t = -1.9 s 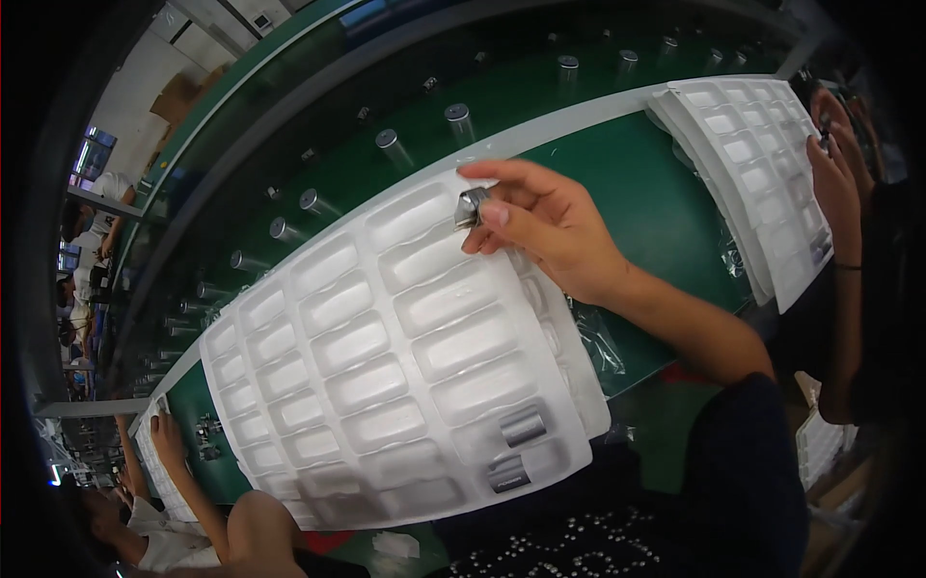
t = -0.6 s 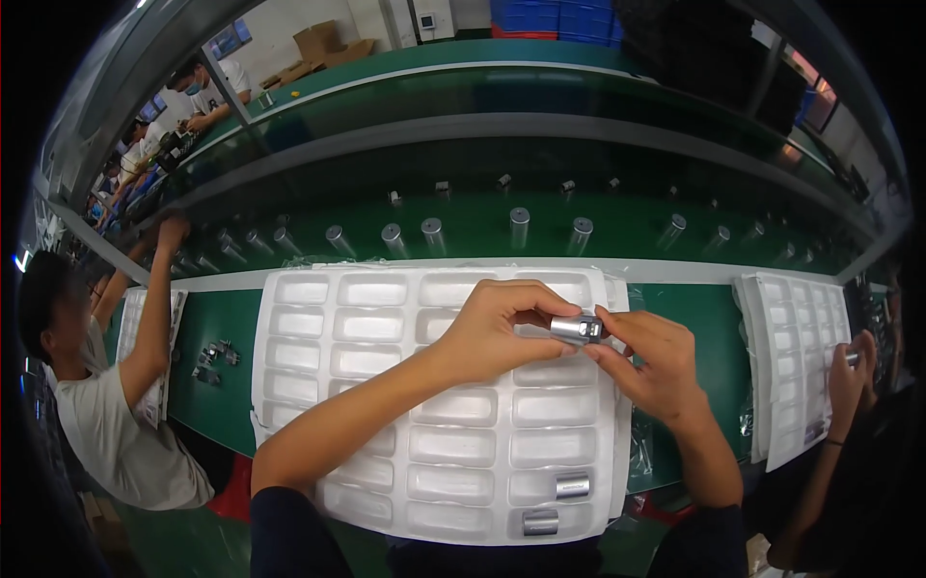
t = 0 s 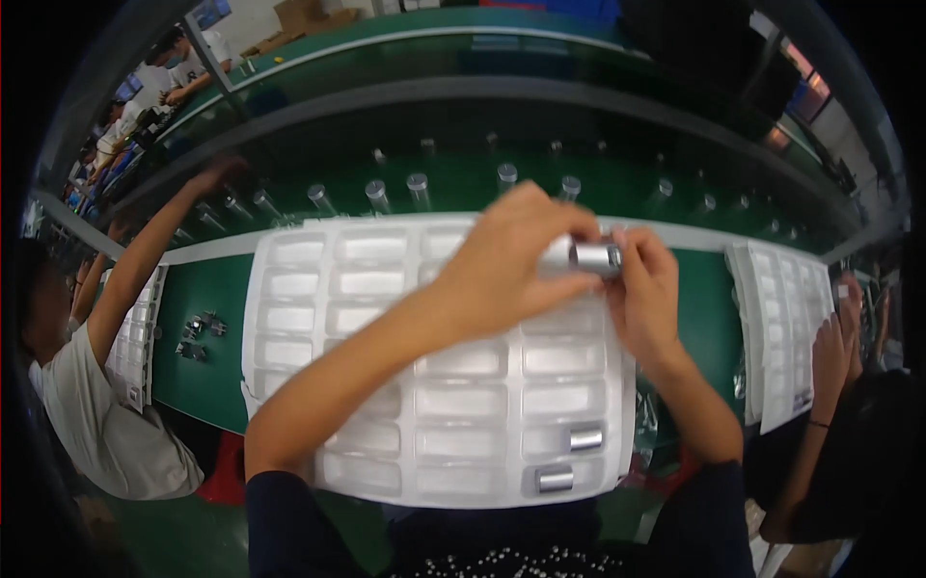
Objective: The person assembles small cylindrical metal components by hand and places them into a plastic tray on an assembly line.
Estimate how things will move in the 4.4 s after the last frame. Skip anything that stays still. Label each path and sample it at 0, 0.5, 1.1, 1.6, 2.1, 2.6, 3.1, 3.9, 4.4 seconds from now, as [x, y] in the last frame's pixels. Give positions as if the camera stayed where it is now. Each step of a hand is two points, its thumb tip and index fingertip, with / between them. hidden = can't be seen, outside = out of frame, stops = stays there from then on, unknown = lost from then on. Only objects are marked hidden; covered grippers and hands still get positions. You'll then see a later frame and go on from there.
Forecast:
silver metal cylinder sleeve: [590, 256] [486, 198] [422, 200] stops
silver metal cylinder sleeve: [584, 438] [586, 445] [588, 438] [538, 250] [502, 206] [521, 234] [508, 236] [522, 229] [478, 186]
small dark metal insert: hidden hidden hidden [542, 138] [577, 130] [550, 219] [551, 229] [539, 239] hidden
left hand: [579, 274]/[595, 228] [483, 214]/[480, 187] [568, 337]/[570, 296] [552, 252]/[545, 226] [485, 202]/[499, 178] [502, 222]/[508, 214] [486, 205]/[487, 230] [538, 230]/[535, 234] [484, 166]/[470, 191]
right hand: [617, 238]/[606, 244] [600, 460]/[593, 435] [600, 447]/[586, 419] [549, 146]/[536, 122] [587, 123]/[562, 123] [546, 238]/[549, 198] [545, 250]/[559, 180] [540, 266]/[538, 220] [548, 132]/[536, 110]

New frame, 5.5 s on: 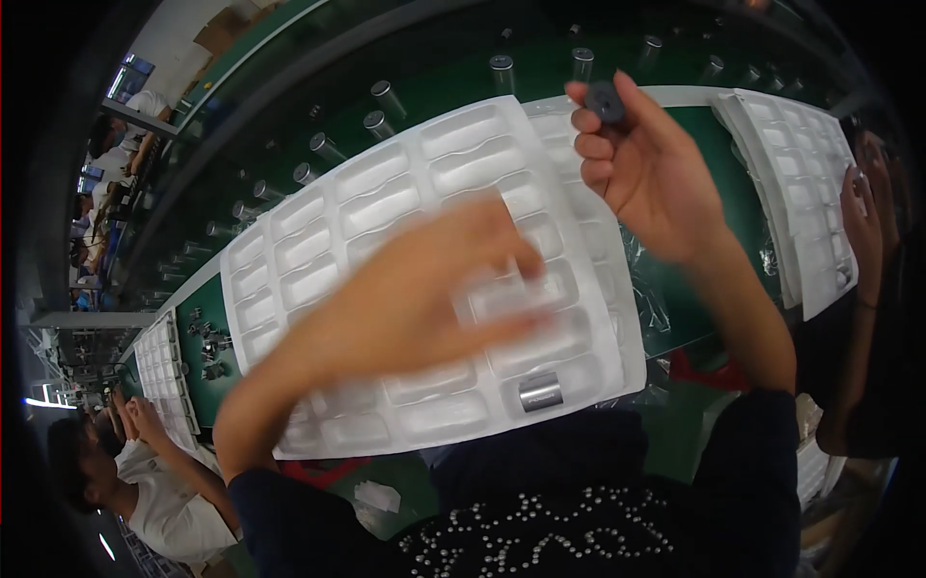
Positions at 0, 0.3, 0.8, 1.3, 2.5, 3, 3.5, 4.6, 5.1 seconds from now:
silver metal cylinder sleeve: [540, 392] [540, 394] [447, 333] [423, 344] [448, 357] [451, 355] [458, 330] [463, 347] [445, 358]
small dark metal insert: [605, 103] [607, 173] [558, 236] [482, 308] [482, 348] [482, 354] [496, 343] [478, 357] [452, 369]
left hand: [516, 286]/[509, 252] [542, 412]/[547, 384] [431, 340]/[453, 288] [396, 343]/[429, 306] [445, 378]/[454, 367] [455, 378]/[452, 347] [464, 368]/[441, 291] [489, 368]/[469, 305] [471, 370]/[457, 315]
right hand: [624, 79]/[570, 90] [620, 147]/[569, 146] [587, 228]/[543, 195] [504, 336]/[477, 279] [498, 375]/[486, 334] [492, 380]/[491, 338] [502, 356]/[492, 326] [493, 369]/[486, 363] [462, 364]/[437, 350]

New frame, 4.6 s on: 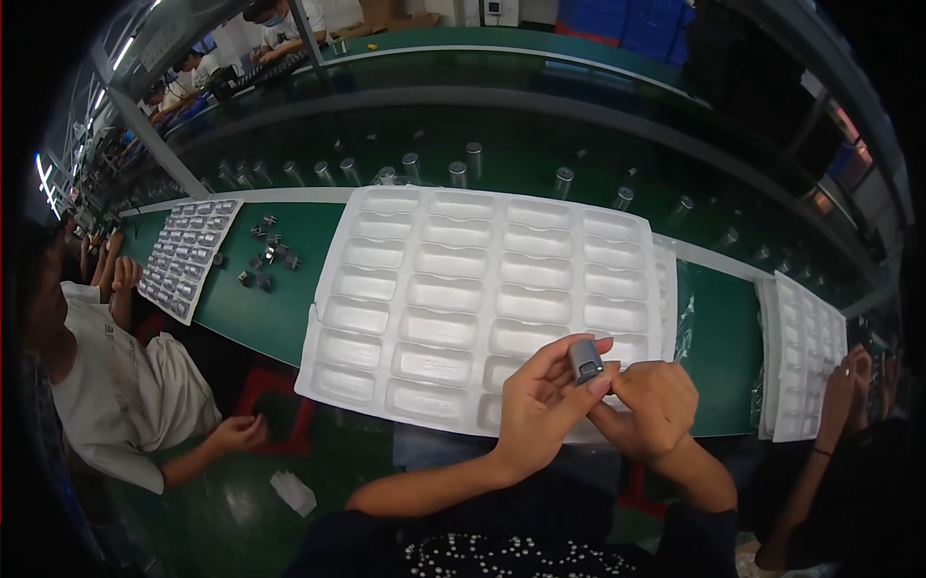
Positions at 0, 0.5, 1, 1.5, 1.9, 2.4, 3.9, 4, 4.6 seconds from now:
silver metal cylinder sleeve: [584, 360] [578, 359] [661, 207] hidden hidden hidden hidden hidden hidden
stack of empty white plastic trays: [489, 306] [489, 306] [498, 308] [516, 350] [516, 342] [519, 300] hidden hidden hidden
left hand: [600, 379]/[595, 336] [588, 375]/[588, 338] [340, 311]/[310, 284] [349, 346]/[329, 313] [346, 353]/[335, 326] [354, 311]/[345, 287] unknown
right hand: [594, 385]/[613, 368] [585, 369]/[592, 345] [651, 213]/[659, 204] [701, 292]/[695, 292] [686, 334]/[691, 317] [668, 292]/[681, 276] unknown

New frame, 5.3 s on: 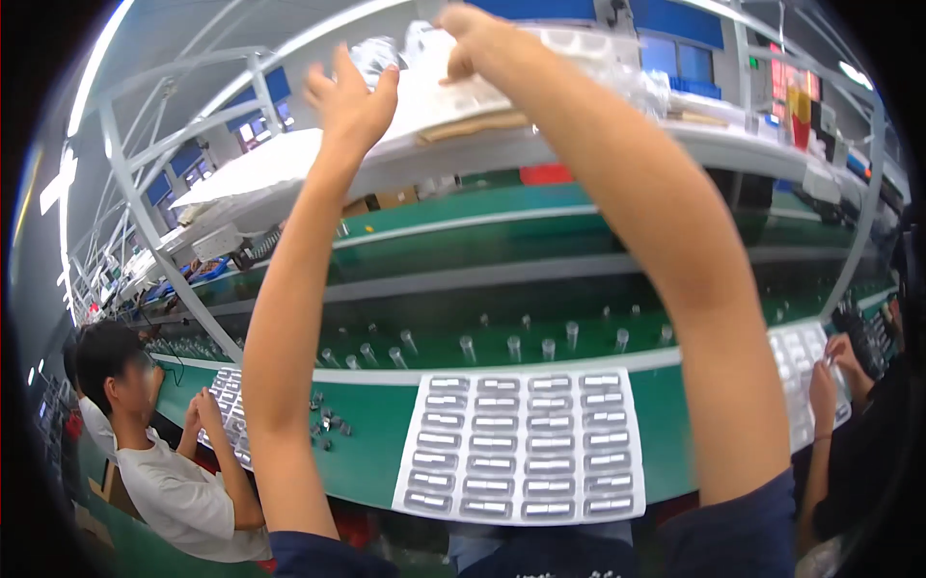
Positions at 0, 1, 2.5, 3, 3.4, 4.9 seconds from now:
left hand: [390, 72]/[338, 47] [629, 557]/[630, 528] [532, 505]/[580, 497] [390, 514]/[454, 516] [364, 491]/[422, 494] [505, 380]/[547, 371]
right hand: [456, 23]/[456, 37] outside/[720, 575] [740, 378]/[736, 388] [843, 434]/[840, 448] [861, 433]/[857, 450] [566, 331]/[563, 332]

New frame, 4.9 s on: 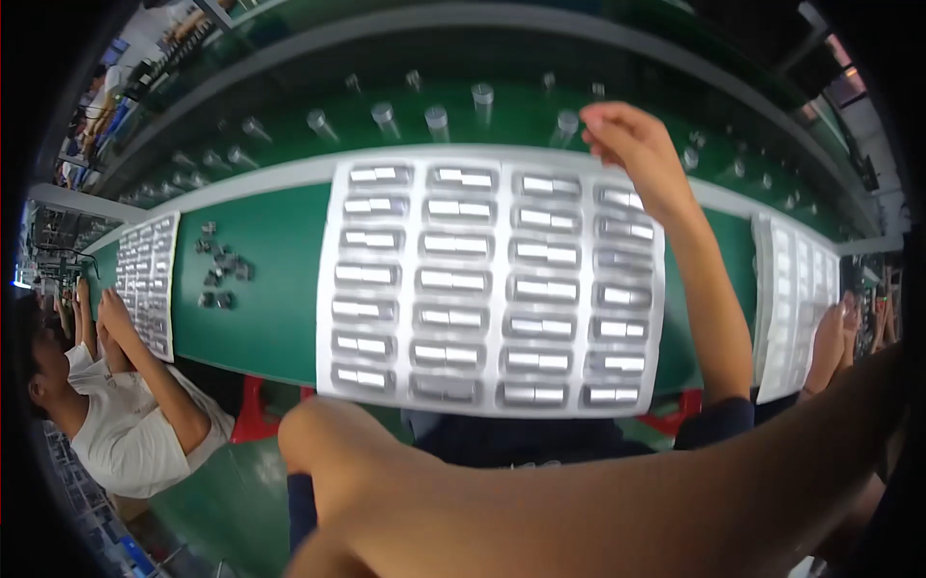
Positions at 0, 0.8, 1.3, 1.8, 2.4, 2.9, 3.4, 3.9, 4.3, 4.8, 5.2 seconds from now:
small dark metal insert: hidden hidden [564, 96] [530, 130] [514, 164] [523, 173] [590, 172] [588, 172] [587, 171] [585, 171] [576, 193]
silver metal cylinder sleeve: [561, 186] [561, 186] [561, 186] [561, 186] [561, 195] [560, 207] [521, 167] [508, 173] [548, 172] [548, 187] [546, 193]
left hand: [619, 382]/[699, 301] [210, 523]/[384, 567] [544, 304]/[562, 261] [521, 143]/[534, 134] [501, 159]/[515, 147] [502, 144]/[540, 171] [494, 142]/[536, 169] [488, 151]/[513, 185] [533, 145]/[556, 180] [522, 171]/[539, 170] [521, 170]/[543, 189]
right hand: [595, 122]/[584, 121] [581, 119]/[568, 117] [565, 105]/[554, 87] [535, 146]/[540, 104] [568, 217]/[556, 190] [524, 201]/[529, 141] [585, 181]/[588, 165] [639, 464]/[612, 413] [760, 317]/[744, 294] [603, 158]/[572, 150] [569, 205]/[573, 170]

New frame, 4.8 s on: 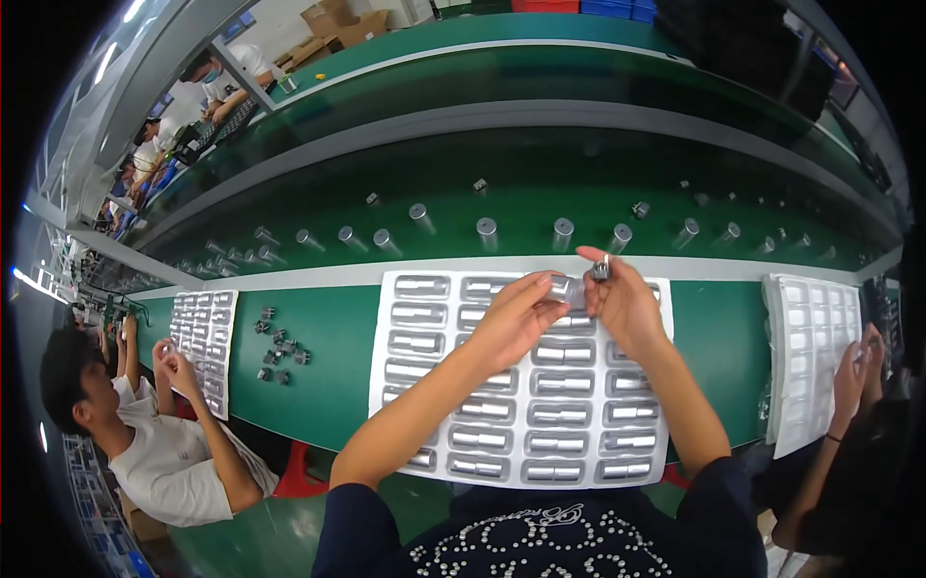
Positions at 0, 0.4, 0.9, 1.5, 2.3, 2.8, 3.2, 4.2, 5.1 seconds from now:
small dark metal insert: [599, 270] [591, 292] [579, 311] [578, 316] hidden hidden hidden hidden [575, 220]
silver metal cylinder sleeve: [566, 290] [563, 296] [560, 307] [566, 306] [546, 186] hidden hidden [520, 198] [543, 245]
left hand: [544, 276]/[559, 272] [543, 275]/[563, 290] [554, 282]/[558, 306] [591, 320]/[581, 317] outside outside/[506, 570] [457, 549]/[446, 552] [477, 531]/[495, 522] [542, 246]/[538, 224]
right hand: [613, 257]/[587, 251] [585, 303]/[587, 271] [576, 327]/[586, 302] [580, 328]/[587, 304] [552, 193]/[553, 175] [567, 175]/[568, 155] [568, 177]/[570, 157] [520, 215]/[520, 189] [576, 221]/[566, 208]

